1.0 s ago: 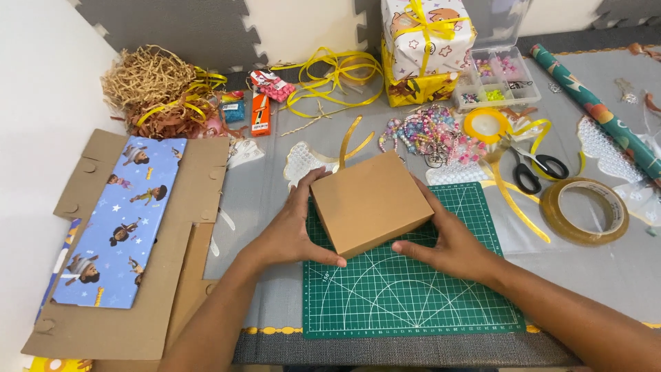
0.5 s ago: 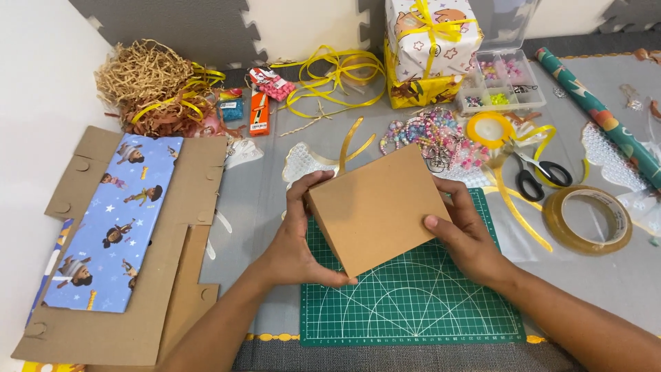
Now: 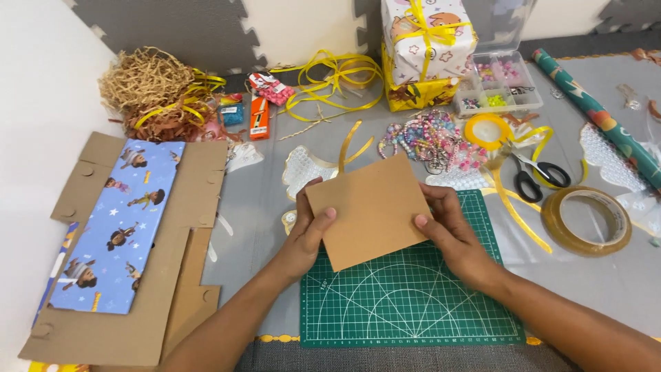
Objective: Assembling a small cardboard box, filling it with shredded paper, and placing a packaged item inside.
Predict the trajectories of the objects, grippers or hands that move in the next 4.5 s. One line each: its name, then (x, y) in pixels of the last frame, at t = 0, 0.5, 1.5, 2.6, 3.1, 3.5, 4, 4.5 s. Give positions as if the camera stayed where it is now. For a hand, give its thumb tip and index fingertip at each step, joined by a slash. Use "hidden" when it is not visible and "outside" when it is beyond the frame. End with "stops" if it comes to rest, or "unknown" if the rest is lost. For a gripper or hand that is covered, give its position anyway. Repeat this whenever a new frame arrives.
small brown cardboard box: (369, 211) (336, 164) (321, 131) (325, 120) stops
blue cartoon wrapping paper with white back: (120, 224) (120, 224) (120, 224) (84, 243) (286, 178) (365, 221) (360, 212) (313, 248)
left hand: (333, 210)/(321, 180) (297, 186)/(304, 175) (292, 148)/(290, 141) (130, 181)/(119, 162) (245, 181)/(264, 152) (345, 204)/(306, 178) (317, 212)/(282, 171) (252, 235)/(210, 212)
right hand: (420, 216)/(416, 190) (432, 212)/(421, 178) (418, 224)/(407, 202) (412, 222)/(401, 213) (408, 265)/(393, 216) (387, 271)/(378, 258) (395, 270)/(415, 277) (389, 284)/(391, 249)

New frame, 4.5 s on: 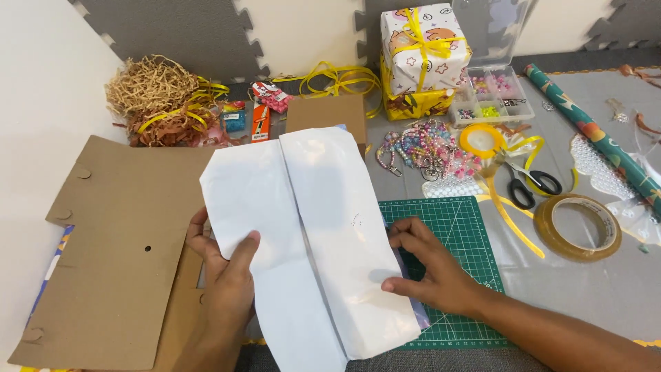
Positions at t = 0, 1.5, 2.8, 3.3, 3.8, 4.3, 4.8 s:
blue cartoon wrapping paper with white back: (310, 248) (357, 281) (359, 275) (357, 274) (366, 277) stops
left hand: (249, 235)/(209, 212) (337, 243)/(327, 204) (230, 209)/(231, 199) (212, 216)/(205, 203) (216, 201)/(202, 197) (241, 258)/(231, 232) outside
right hand: (384, 286)/(386, 252) (362, 253)/(359, 210) (393, 252)/(401, 203) (395, 255)/(406, 197) (395, 254)/(403, 199) (399, 253)/(408, 200) (352, 180)/(351, 119)

